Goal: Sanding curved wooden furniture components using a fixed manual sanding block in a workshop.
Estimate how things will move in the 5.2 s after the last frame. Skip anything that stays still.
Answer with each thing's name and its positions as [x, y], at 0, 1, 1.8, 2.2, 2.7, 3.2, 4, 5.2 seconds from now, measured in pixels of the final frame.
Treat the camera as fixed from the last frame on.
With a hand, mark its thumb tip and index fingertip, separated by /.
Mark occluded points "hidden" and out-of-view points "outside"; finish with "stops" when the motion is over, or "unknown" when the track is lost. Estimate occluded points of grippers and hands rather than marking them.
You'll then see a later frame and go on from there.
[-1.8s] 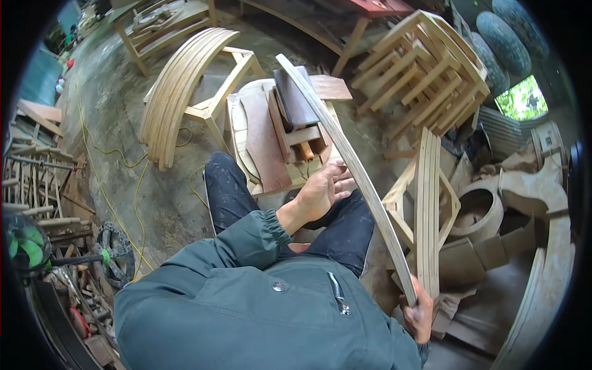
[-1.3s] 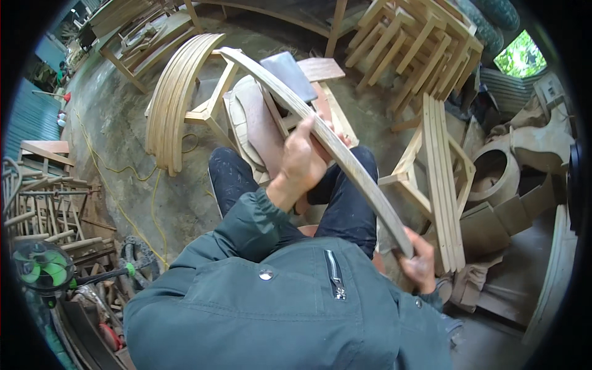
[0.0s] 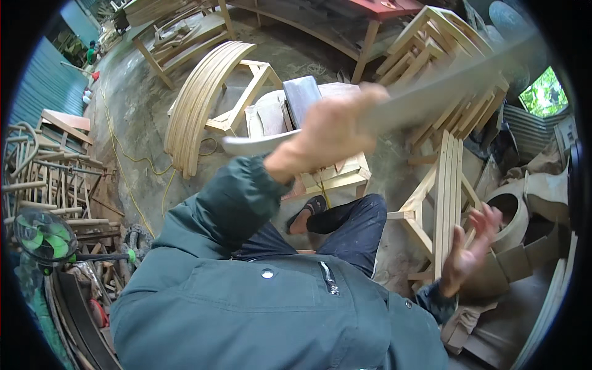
curved wooden slat: [379, 116] [349, 188] [326, 128] [306, 95] [304, 80] [324, 130] [354, 184] [296, 85]
left hand: [372, 127]/[386, 98] [350, 156]/[344, 128] [318, 88]/[313, 68] [303, 54]/[298, 36] [294, 41]/[287, 24] [312, 79]/[304, 59] [336, 123]/[324, 100] [294, 48]/[285, 31]
right hand: [455, 227]/[489, 212] [419, 336]/[428, 312] [384, 271]/[395, 243] [354, 218]/[365, 190] [340, 184]/[345, 158] [392, 290]/[397, 258] [431, 362]/[446, 338] [353, 217]/[355, 186]

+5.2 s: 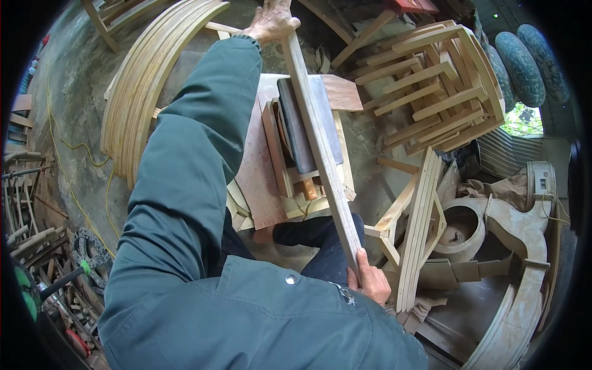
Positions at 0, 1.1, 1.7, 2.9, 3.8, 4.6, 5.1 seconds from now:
curved wooden slat: [303, 92] [310, 54] [312, 16] [360, 235] [369, 274] [391, 296] [396, 292]
left hand: [298, 26]/outside [315, 14]/outside outside [332, 159]/[333, 171] [362, 277]/[356, 253] [331, 258]/[325, 246] [486, 292]/[463, 282]
right hand: [353, 272]/[364, 250] [321, 144]/[329, 116] [334, 181]/[357, 150] [386, 283]/[395, 278] [374, 273]/[383, 269] [409, 295]/[423, 295] [428, 299]/[439, 299]

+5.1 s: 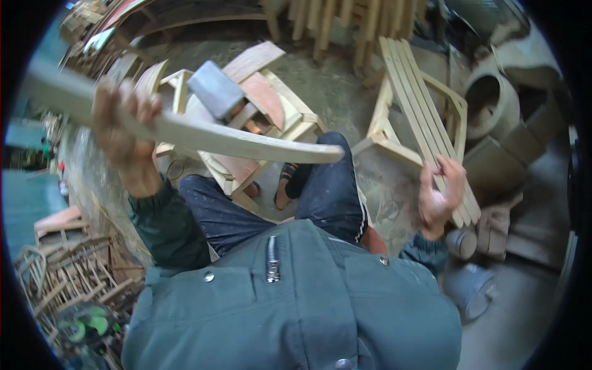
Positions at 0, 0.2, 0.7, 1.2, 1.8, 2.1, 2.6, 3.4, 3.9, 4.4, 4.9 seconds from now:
curved wooden slat: [153, 123] [187, 15] [294, 112] [267, 105] [231, 78] [235, 83] [267, 111] [226, 70] [246, 91] [273, 114] [217, 75]
left hand: [101, 91]/[116, 93] [264, 55]/[254, 30] [327, 164]/[317, 148] [248, 85]/[235, 69] [203, 54]/[198, 50] [207, 57]/[200, 53] [238, 91]/[223, 77] [201, 50]/[197, 47] [219, 68]/[212, 61] [258, 91]/[236, 75] [213, 127]/[196, 119]
right hand: [428, 167]/[440, 157] [457, 193]/[479, 195] [372, 220]/[376, 191] [346, 205]/[347, 179] [257, 114]/[250, 85] [268, 126]/[259, 96] [365, 226]/[367, 192] [231, 90]/[225, 66] [302, 156]/[291, 116] [367, 215]/[356, 184] [250, 83]/[223, 71]

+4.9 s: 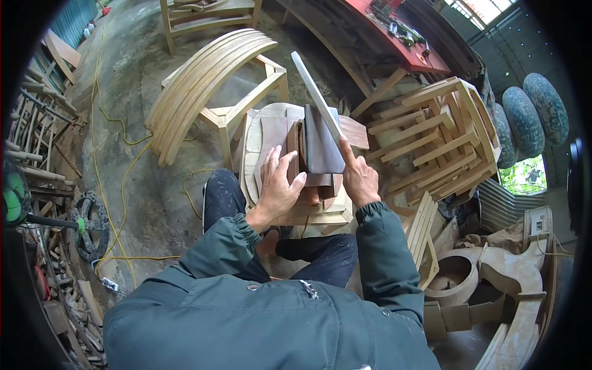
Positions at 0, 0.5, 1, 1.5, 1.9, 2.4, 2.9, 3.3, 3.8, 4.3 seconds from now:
curved wooden slat: [337, 134] [357, 204] [346, 155] [330, 126] [373, 201] [368, 224] [344, 156] [331, 110] [325, 104] [330, 201]
left hand: [304, 176]/[294, 152] [331, 207]/[327, 180] [281, 195]/[272, 171] [259, 189]/[252, 170] [298, 221]/[297, 201] [321, 238]/[323, 219] [294, 206]/[293, 189] [283, 203]/[282, 188] [266, 199]/[269, 181] [336, 215]/[345, 220]
right hand: [352, 168]/[346, 139] [359, 317]/[377, 300] [347, 182]/[354, 163] [331, 138]/[342, 120] [366, 316]/[386, 293] [378, 325]/[373, 316] [348, 193]/[349, 181] [337, 124]/[346, 111] [332, 119]/[335, 108] [363, 311]/[365, 289]

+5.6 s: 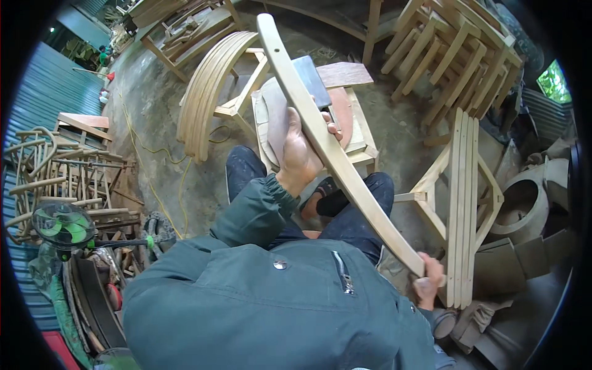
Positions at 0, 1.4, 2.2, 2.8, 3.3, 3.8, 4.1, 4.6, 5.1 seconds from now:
curved wooden slat: [324, 143] [365, 154] [309, 92] [301, 73] [367, 150] [315, 75] [304, 54] [342, 103] [368, 141]
left hand: [286, 108]/[316, 103] [314, 121]/[339, 112] [324, 120]/[335, 120] [266, 127]/[274, 123] [326, 119]/[340, 120] [292, 120]/[304, 118] [268, 123]/[278, 119] [281, 129]/[292, 125] [325, 142]/[337, 143]
right hand: [418, 270]/[422, 257] [456, 275]/[480, 227] [349, 129]/[353, 116] [316, 85]/[315, 76] [440, 319]/[466, 307] [344, 101]/[344, 88] [308, 57]/[309, 48] [394, 141]/[400, 134] [446, 227]/[454, 214]

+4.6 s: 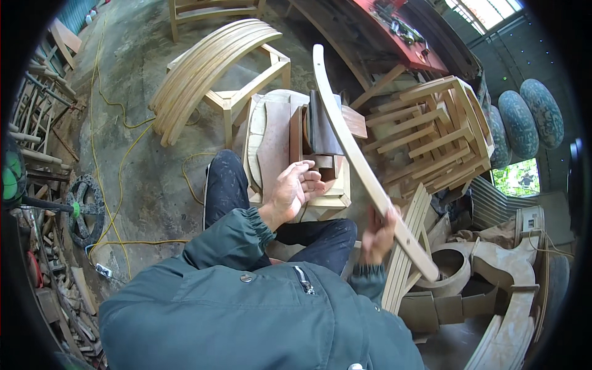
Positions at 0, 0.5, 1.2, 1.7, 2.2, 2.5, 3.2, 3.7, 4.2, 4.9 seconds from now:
curved wooden slat: [356, 159] [360, 198] [340, 142] [342, 139] [332, 99] [348, 140] [357, 154] [337, 113] [345, 220] [394, 253]
left hand: [302, 164]/[311, 163] [338, 193]/[342, 194] [354, 155]/[351, 157] [357, 181]/[350, 175] [314, 174]/[313, 168] [330, 187]/[330, 182] [335, 193]/[336, 193] [298, 163]/[301, 160] [349, 167]/[350, 176] [357, 213]/[354, 205]
right hand: [390, 211]/[393, 205] [408, 282]/[411, 273] [365, 237]/[373, 225] [363, 230]/[375, 205] [335, 119]/[342, 104] [361, 203]/[371, 179] [352, 255]/[352, 241] [336, 160]/[342, 149] [339, 330]/[348, 322] [372, 297]/[381, 293]

